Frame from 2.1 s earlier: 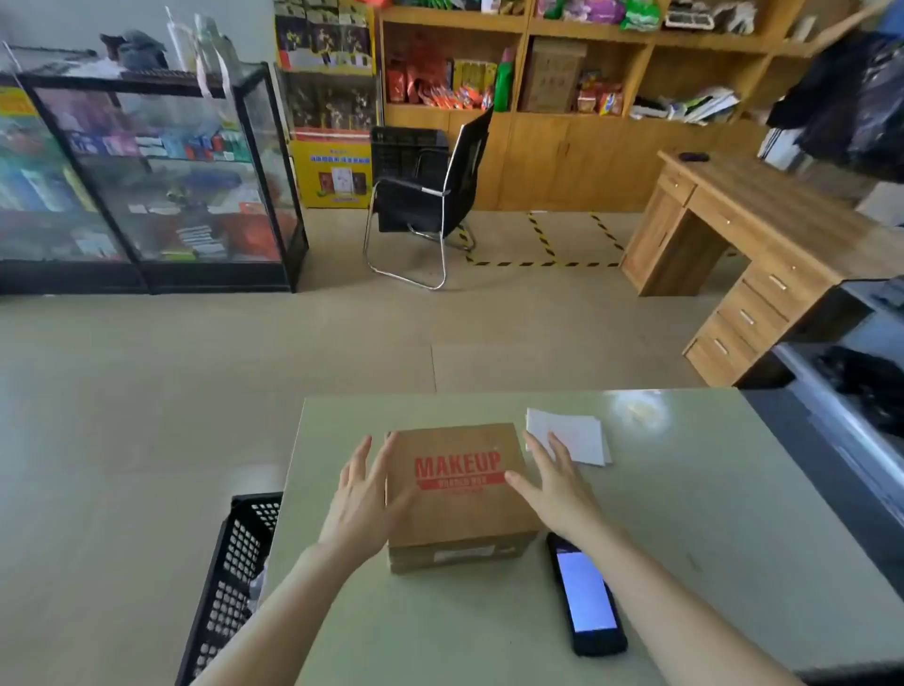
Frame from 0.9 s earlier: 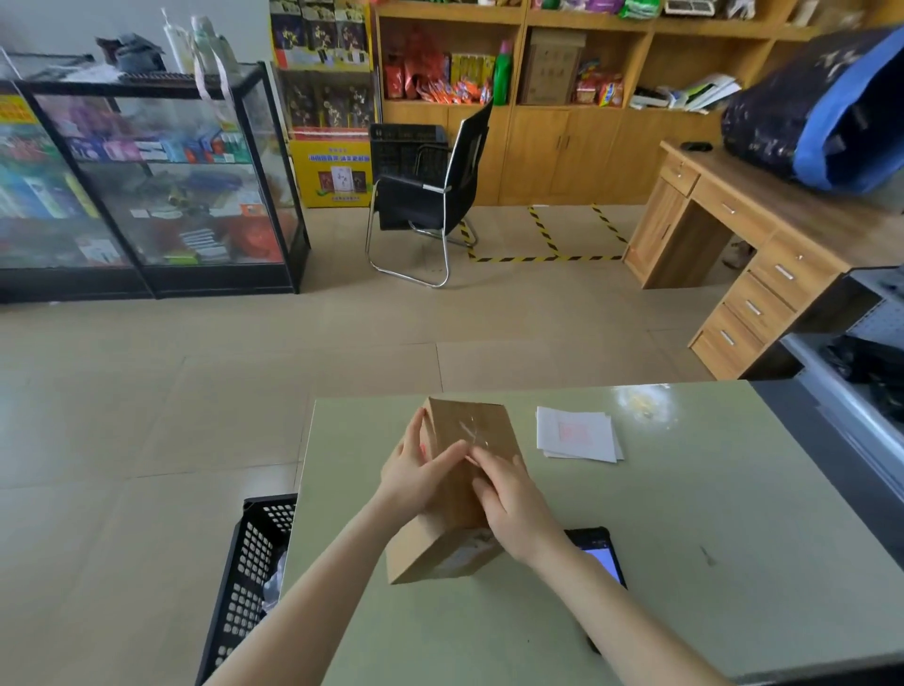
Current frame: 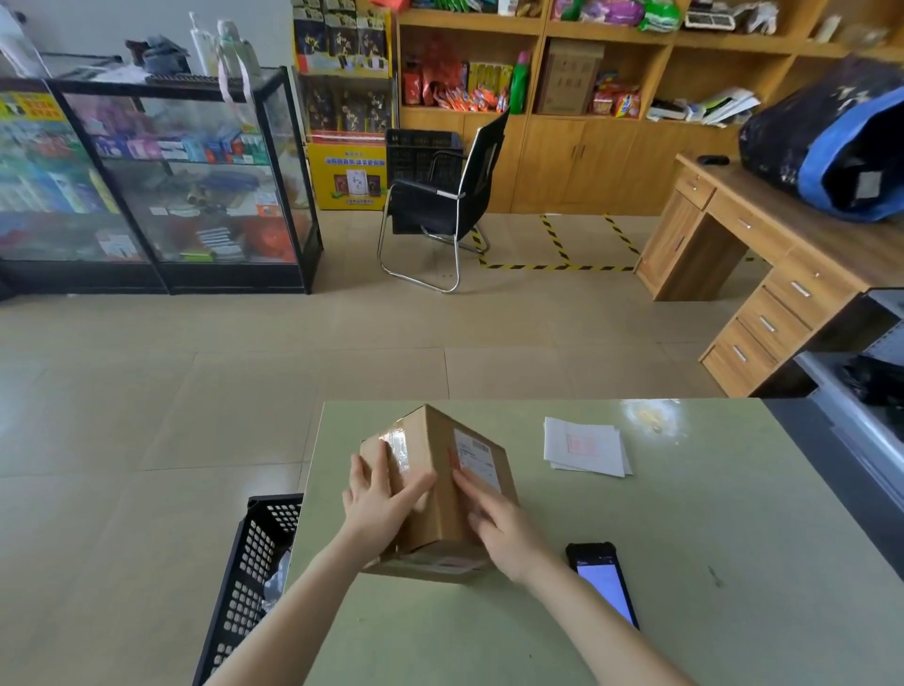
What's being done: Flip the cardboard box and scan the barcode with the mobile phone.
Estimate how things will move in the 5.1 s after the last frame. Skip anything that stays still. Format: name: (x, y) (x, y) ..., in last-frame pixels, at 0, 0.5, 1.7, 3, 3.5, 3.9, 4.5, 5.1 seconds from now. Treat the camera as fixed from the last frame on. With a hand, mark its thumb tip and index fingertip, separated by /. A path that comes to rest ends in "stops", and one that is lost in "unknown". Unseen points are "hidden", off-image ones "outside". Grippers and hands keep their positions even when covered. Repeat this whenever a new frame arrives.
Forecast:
brown cardboard box: (439, 492) (435, 518) (450, 523) (460, 581) (466, 599) (463, 568) (458, 529) (474, 528)
black mobile phone: (602, 590) (602, 590) (598, 598) outside outside outside (617, 617) (608, 613)
left hand: (433, 474)/(384, 437) (384, 514)/(370, 486) (417, 558)/(396, 465) (436, 640)/(423, 544) (424, 670)/(437, 579) (419, 637)/(417, 536) (407, 564)/(432, 477) (415, 547)/(451, 469)
right hand: (470, 509)/(453, 471) (475, 531)/(500, 486) (573, 615)/(624, 593) outside outside outside (598, 641)/(636, 618) (582, 629)/(631, 611)

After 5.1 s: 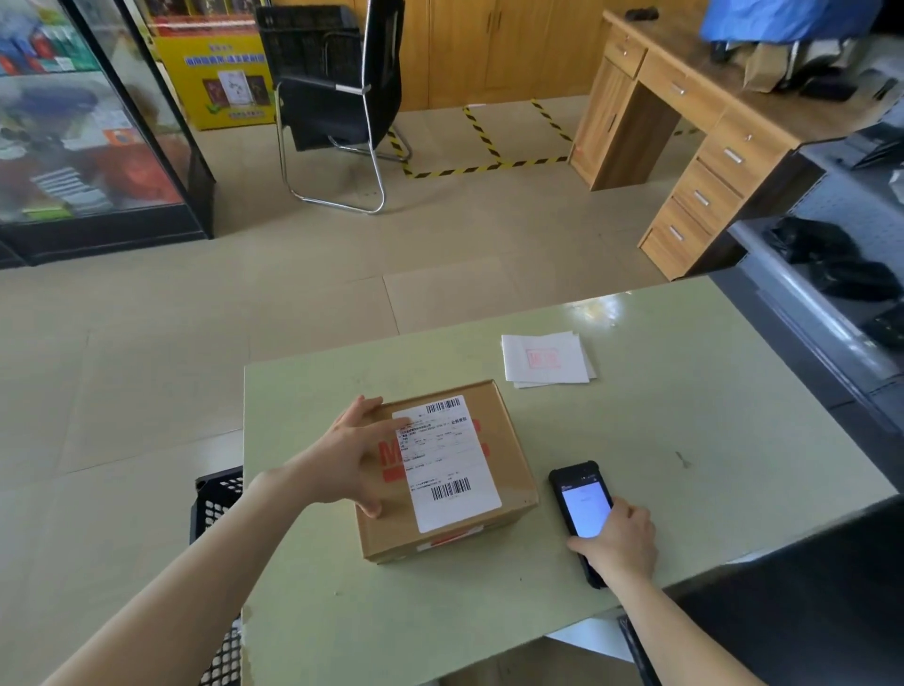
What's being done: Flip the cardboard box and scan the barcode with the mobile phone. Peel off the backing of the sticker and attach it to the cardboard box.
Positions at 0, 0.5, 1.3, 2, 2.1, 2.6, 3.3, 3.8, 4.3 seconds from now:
white sticker with red stamp: (545, 358) (545, 358) (545, 358) (545, 358) (545, 358) (536, 341) (521, 343) (457, 358) (454, 366)
left hand: (380, 514)/(407, 418) (416, 455)/(420, 394) (549, 374)/(540, 346) (551, 368)/(537, 354) (552, 365)/(538, 353) (557, 331)/(556, 337) (522, 337)/(515, 342) (430, 345)/(421, 340) (424, 342)/(413, 317)
right hand: (567, 541)/(611, 512) (603, 457)/(615, 458) (579, 375)/(587, 365) (574, 373)/(591, 359) (577, 371)/(589, 360) (553, 356)/(554, 343) (545, 348)/(563, 325) (515, 367)/(512, 343) (512, 374)/(502, 348)

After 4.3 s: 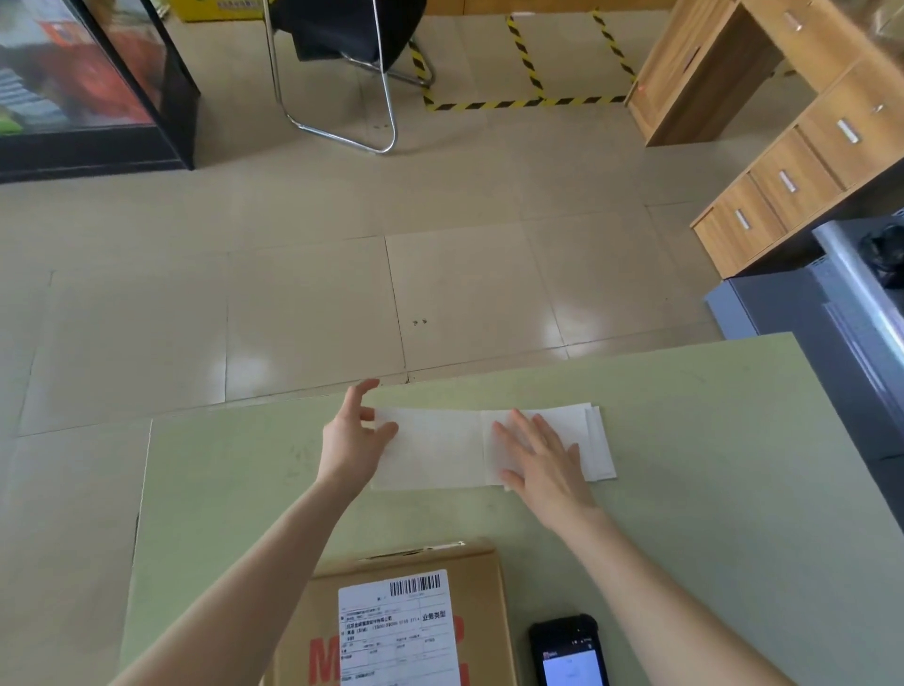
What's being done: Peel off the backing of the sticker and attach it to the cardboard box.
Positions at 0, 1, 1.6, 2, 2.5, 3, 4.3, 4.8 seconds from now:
white sticker with red stamp: (429, 448) (387, 452) (386, 500) (374, 540) outside outside outside outside
left hand: (389, 423)/(378, 382) (340, 430)/(322, 408) (353, 467)/(336, 441) (305, 549)/(255, 508) outside outside outside outside
right hand: (505, 467)/(498, 424) (492, 440)/(495, 410) (411, 500)/(390, 494) (427, 566)/(425, 547) outside outside outside outside

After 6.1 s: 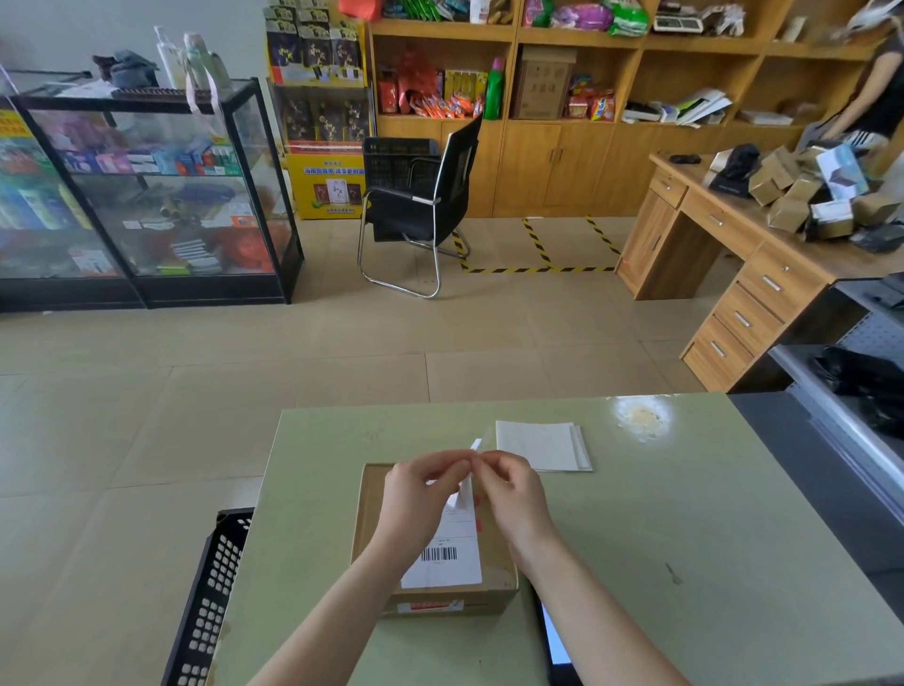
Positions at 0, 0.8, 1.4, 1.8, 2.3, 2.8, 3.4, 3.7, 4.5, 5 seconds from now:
brown cardboard box: (436, 543) (436, 543) (436, 543) (436, 543) (436, 543) (436, 543) (436, 543) (436, 543) (431, 537) (421, 463)
white sticker with red stamp: (465, 472) (464, 456) (468, 446) (478, 446) (456, 435) (440, 418) (455, 438) (474, 463) (478, 488) (488, 457)
translucent white sticker backing: hidden (477, 452) (486, 455) (538, 461) (585, 515) (568, 514) (531, 500) stops
left hand: (462, 465)/(478, 455) (454, 458)/(456, 465) (453, 455)/(456, 462) (444, 442)/(446, 448) (427, 431)/(426, 437) (425, 415)/(425, 420) (454, 424)/(450, 429) (454, 442)/(433, 444) (389, 497)/(361, 470) (368, 424)/(348, 412)
right hand: (472, 458)/(463, 477) (481, 464)/(478, 470) (485, 453)/(487, 458) (558, 468)/(555, 480) (623, 523)/(613, 516) (553, 493)/(565, 476) (457, 456)/(466, 436) (509, 448)/(507, 441) (512, 497)/(505, 490) (518, 459)/(506, 451)

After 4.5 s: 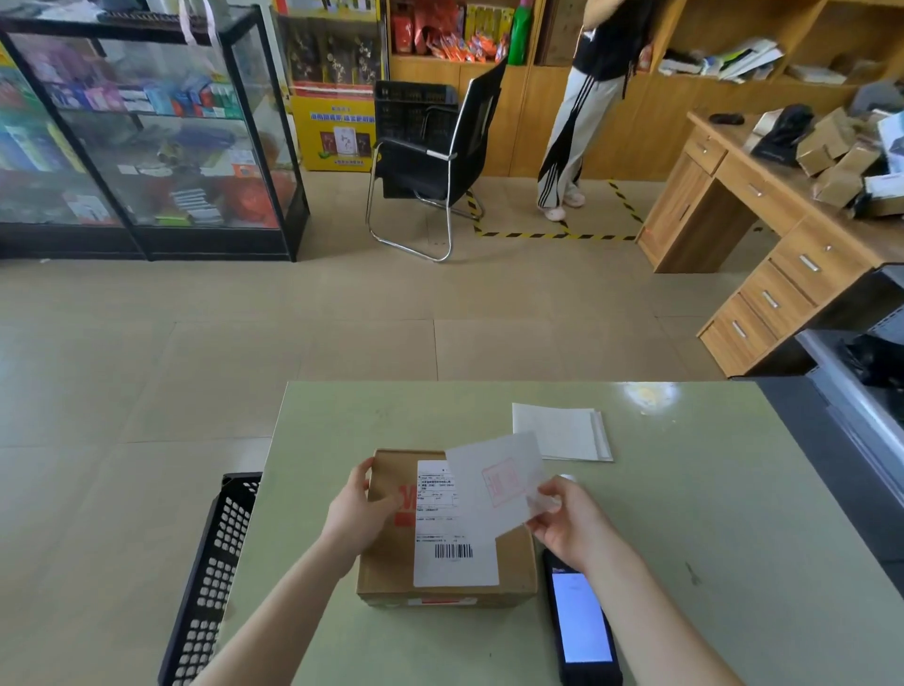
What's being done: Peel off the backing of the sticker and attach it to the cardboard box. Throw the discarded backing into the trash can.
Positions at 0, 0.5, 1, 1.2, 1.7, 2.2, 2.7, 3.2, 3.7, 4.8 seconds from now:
brown cardboard box: (445, 529) (439, 456) (444, 483) (455, 477) stops
white sticker with red stamp: (499, 484) (514, 456) (512, 454) (480, 442) (456, 445) (450, 453) (448, 448) (451, 452) (465, 451) (465, 451)
translucent white sticker backing: (567, 514) (567, 514) (567, 514) (567, 514) (567, 514) (567, 514) (567, 514) (567, 514) (560, 507) (512, 417)
left hand: (403, 489)/(373, 456) (383, 413)/(361, 397) (399, 457)/(371, 425) (406, 438)/(415, 450) (413, 453)/(410, 448) (410, 458)/(385, 440) (431, 472)/(434, 427) (428, 468)/(399, 416) (455, 447)/(455, 406) (486, 417)/(496, 405)
right hand: (535, 495)/(527, 485) (545, 456)/(532, 447) (558, 466)/(546, 455) (530, 456)/(523, 442) (490, 455)/(503, 450) (478, 452)/(504, 453) (455, 465)/(451, 431) (478, 460)/(498, 414) (568, 481)/(560, 474) (525, 422)/(531, 396)

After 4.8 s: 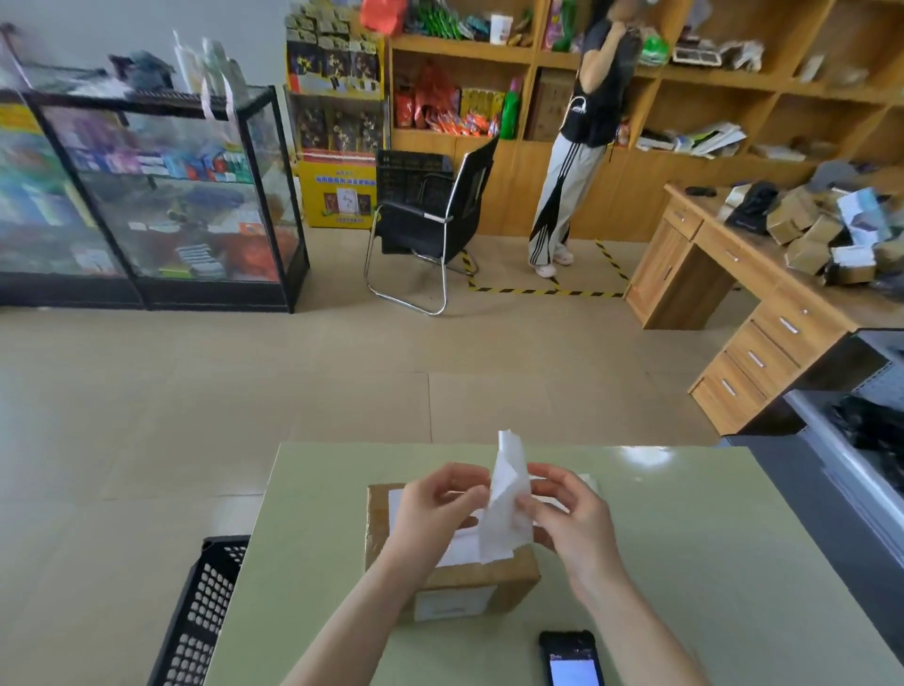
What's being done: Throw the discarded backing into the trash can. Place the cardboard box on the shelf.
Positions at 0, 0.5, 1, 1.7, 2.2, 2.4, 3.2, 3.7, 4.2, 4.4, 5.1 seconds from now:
brown cardboard box: (451, 554) (451, 554) (451, 554) (451, 554) (451, 554) (451, 554) (451, 554) (447, 547) (459, 540) (506, 537) hidden
white sticker with red stamp: (455, 537) (455, 537) (455, 537) (455, 537) (455, 537) (455, 537) (455, 537) (450, 522) (463, 516) (514, 518) hidden
translucent white sticker backing: (506, 498) (329, 614) (176, 605) (28, 627) (103, 645) (145, 637) hidden hidden hidden hidden hidden
left hand: (480, 494)/(490, 481) (355, 556)/(329, 575) (194, 589)/(199, 580) (35, 634)/(30, 640) (100, 663)/(85, 653) (122, 676)/(103, 647) (192, 590)/(199, 584) (380, 549)/(358, 502) (409, 559)/(384, 494) (447, 554)/(430, 481) unknown
right hand: (518, 499)/(524, 472) (353, 589)/(352, 550) (236, 598)/(210, 595) (70, 619)/(65, 623) (165, 641)/(157, 630) (178, 652)/(164, 639) (276, 583)/(260, 577) (475, 542)/(491, 502) (498, 553)/(519, 509) (553, 579)/(583, 533) unknown

